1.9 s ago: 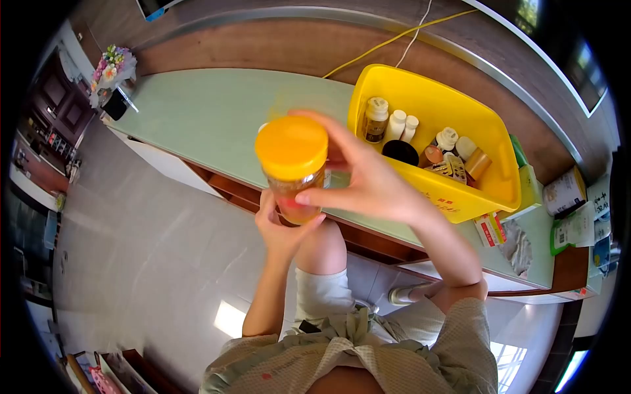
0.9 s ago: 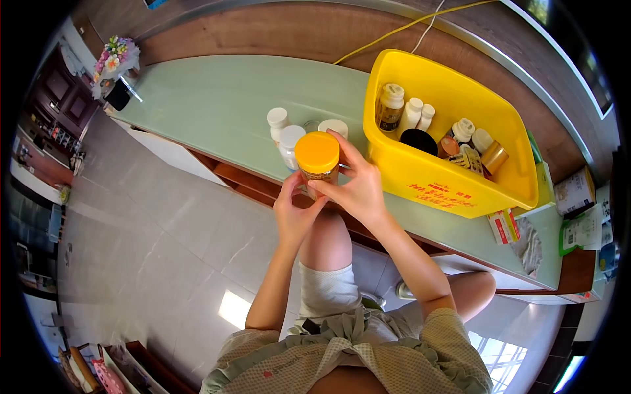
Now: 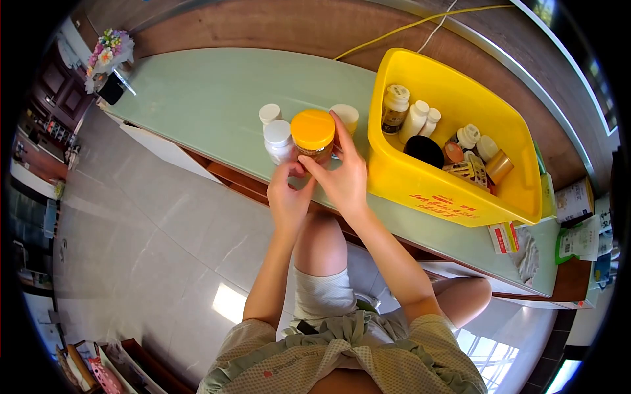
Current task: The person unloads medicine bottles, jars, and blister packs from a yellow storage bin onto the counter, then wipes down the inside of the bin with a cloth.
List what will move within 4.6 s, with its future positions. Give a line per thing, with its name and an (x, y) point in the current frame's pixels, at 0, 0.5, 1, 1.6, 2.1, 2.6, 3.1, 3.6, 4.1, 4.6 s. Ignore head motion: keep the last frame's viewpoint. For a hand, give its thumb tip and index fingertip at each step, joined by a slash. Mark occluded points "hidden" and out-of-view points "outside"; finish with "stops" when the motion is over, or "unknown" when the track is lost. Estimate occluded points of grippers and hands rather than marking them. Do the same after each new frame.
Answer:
clear jar with black lid: (424, 154) (424, 154) (424, 154) (424, 154) (425, 156) (451, 114) (470, 92) (436, 157) (334, 199) (321, 178)
left hand: (313, 176)/(300, 171) (323, 180)/(315, 178) (359, 176)/(363, 169) (443, 121)/(421, 135) (433, 124)/(417, 128) (437, 151)/(442, 81) (448, 141)/(442, 73) (409, 214)/(360, 136) (335, 223)/(305, 194) (329, 208)/(303, 178)
right hand: (303, 159)/(333, 113) (327, 183)/(352, 137) (414, 225)/(414, 198) (453, 169)/(444, 131) (433, 177)/(422, 143) (465, 129)/(460, 94) (513, 108)/(511, 67) (492, 189)/(510, 97) (345, 229)/(365, 176) (336, 227)/(353, 178)

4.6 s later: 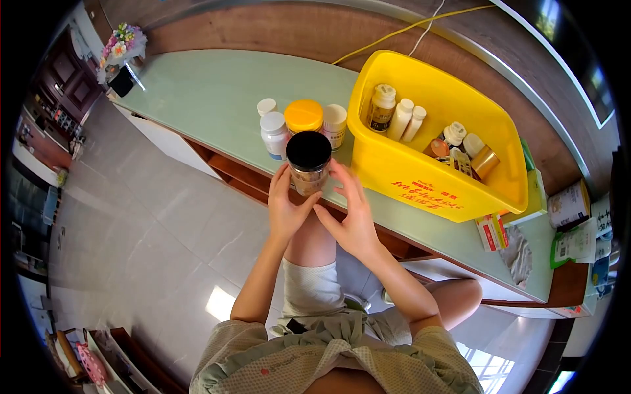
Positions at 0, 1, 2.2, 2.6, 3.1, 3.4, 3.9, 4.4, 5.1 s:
clear jar with black lid: (309, 164) (319, 137) (322, 142) stops
white bottle with pink label: (400, 118) (400, 118) (400, 118) (400, 118) (400, 118) (403, 121) (418, 112) (481, 130) (495, 250)
left hand: (317, 195)/(293, 166) (327, 168)/(301, 139) (398, 122)/(415, 88) (403, 124)/(407, 109) (395, 122)/(392, 107) (395, 125)/(395, 110) (427, 123)/(419, 99) (486, 143)/(481, 118) (492, 262)/(498, 239)
right hand: (319, 207)/(335, 160) (313, 187)/(340, 140) (476, 176)/(478, 141) (456, 119)/(449, 106) (416, 115)/(414, 102) (414, 117)/(413, 107) (430, 98)/(440, 94) (496, 125)/(493, 104) (496, 261)/(510, 242)

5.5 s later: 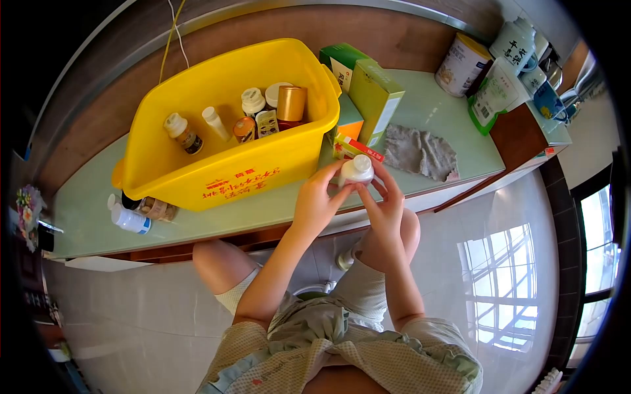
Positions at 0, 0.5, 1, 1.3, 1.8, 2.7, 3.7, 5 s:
white bottle with pink label: (356, 173) (358, 152) stops
white bottle with gold and dark label: (183, 134) (183, 134) (183, 134) (183, 134) (183, 134) (179, 133) (179, 118) (343, 175)
left hand: (354, 185)/(345, 163) (351, 169)/(345, 145) (344, 184)/(336, 153) (322, 198)/(322, 162) (173, 169)/(172, 153) (157, 141)/(165, 130) (176, 134)/(165, 97) (326, 219)/(312, 160)
right hand: (357, 185)/(371, 159) (363, 180)/(377, 156) (364, 182)/(379, 158) (358, 180)/(372, 154) (258, 161)/(242, 141) (186, 123)/(182, 108) (165, 115)/(177, 98) (348, 178)/(355, 128)

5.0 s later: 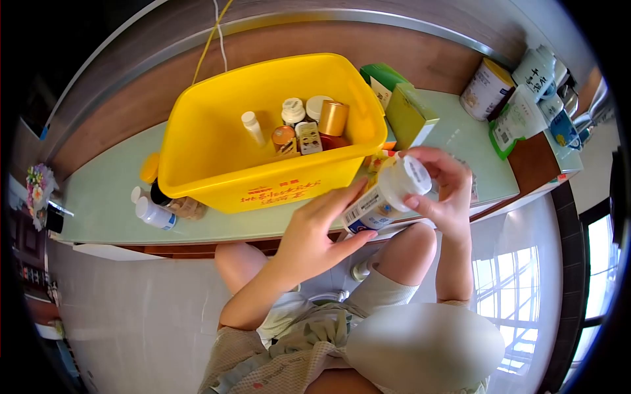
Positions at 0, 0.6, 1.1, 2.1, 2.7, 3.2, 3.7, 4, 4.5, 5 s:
white bottle with gold and dark label: (386, 195) (417, 197) (420, 176) (416, 170) stops
copper-gold canister: (333, 118) (333, 118) (333, 118) (333, 118) (333, 118) (332, 117) (331, 116) (327, 112) (330, 94) (398, 178)
left hand: (371, 233)/(364, 180) (403, 223)/(399, 198) (415, 224)/(411, 186) (369, 218)/(379, 196) (276, 129)/(282, 114) (326, 132)/(308, 115) (337, 130)/(318, 111) (329, 132)/(317, 109) (325, 121)/(316, 86) (390, 205)/(383, 144)
right hand: (396, 200)/(404, 154) (416, 200)/(426, 176) (417, 180)/(427, 158) (402, 180)/(401, 165) (351, 115)/(343, 103) (342, 103)/(333, 98) (347, 117)/(341, 105) (336, 120)/(329, 96) (334, 107)/(339, 67) (391, 199)/(406, 153)

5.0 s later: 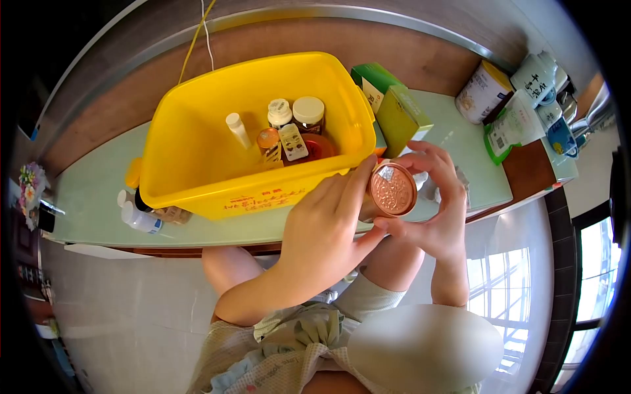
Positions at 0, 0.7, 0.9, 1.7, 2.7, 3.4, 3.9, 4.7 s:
copper-gold canister: (386, 192) (387, 211) (384, 209) (384, 204) (374, 195) stops
copper-gold canister: (268, 142) (268, 142) (268, 142) (268, 142) (268, 142) (268, 142) (269, 138) (261, 131)
left hand: (376, 221)/(371, 158) (381, 230)/(376, 191) (380, 228)/(376, 196) (382, 218)/(370, 207) (308, 224)/(313, 201) (236, 135)/(242, 122) (251, 161)/(240, 153) (255, 155)/(242, 143)
right hand: (378, 216)/(396, 167) (382, 223)/(398, 198) (381, 220)/(398, 195) (388, 220)/(397, 215) (371, 202)/(374, 199) (276, 131)/(269, 125) (277, 135)/(268, 128) (271, 135)/(272, 121)

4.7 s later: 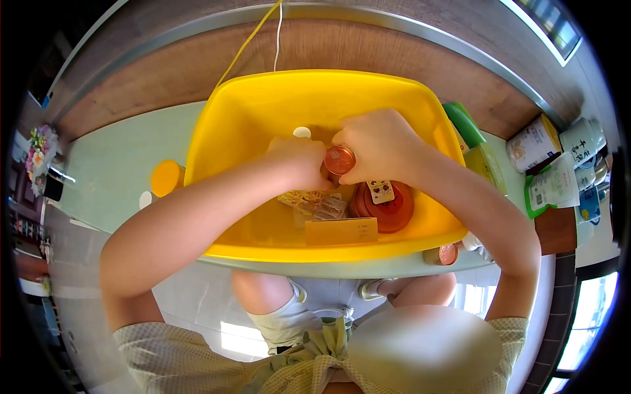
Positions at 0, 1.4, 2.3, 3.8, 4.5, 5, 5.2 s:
copper-gold canister: (337, 164) (468, 287) (421, 257) hidden (423, 258) stops
slim white bottle: (302, 135) (302, 135) (302, 135) (302, 135) (307, 146) (308, 152) (310, 154)
left hand: (329, 192)/(311, 170) (466, 310)/(474, 273) (422, 271)/(421, 244) (305, 222)/(319, 203) (278, 165)/(296, 139) (280, 179)/(291, 151) (279, 167)/(279, 144)
right hand: (354, 175)/(355, 157) (458, 303)/(477, 268) (422, 287)/(433, 268) (420, 270)/(412, 257) (325, 159)/(319, 141) (313, 154)/(304, 141) (308, 158)/(313, 139)

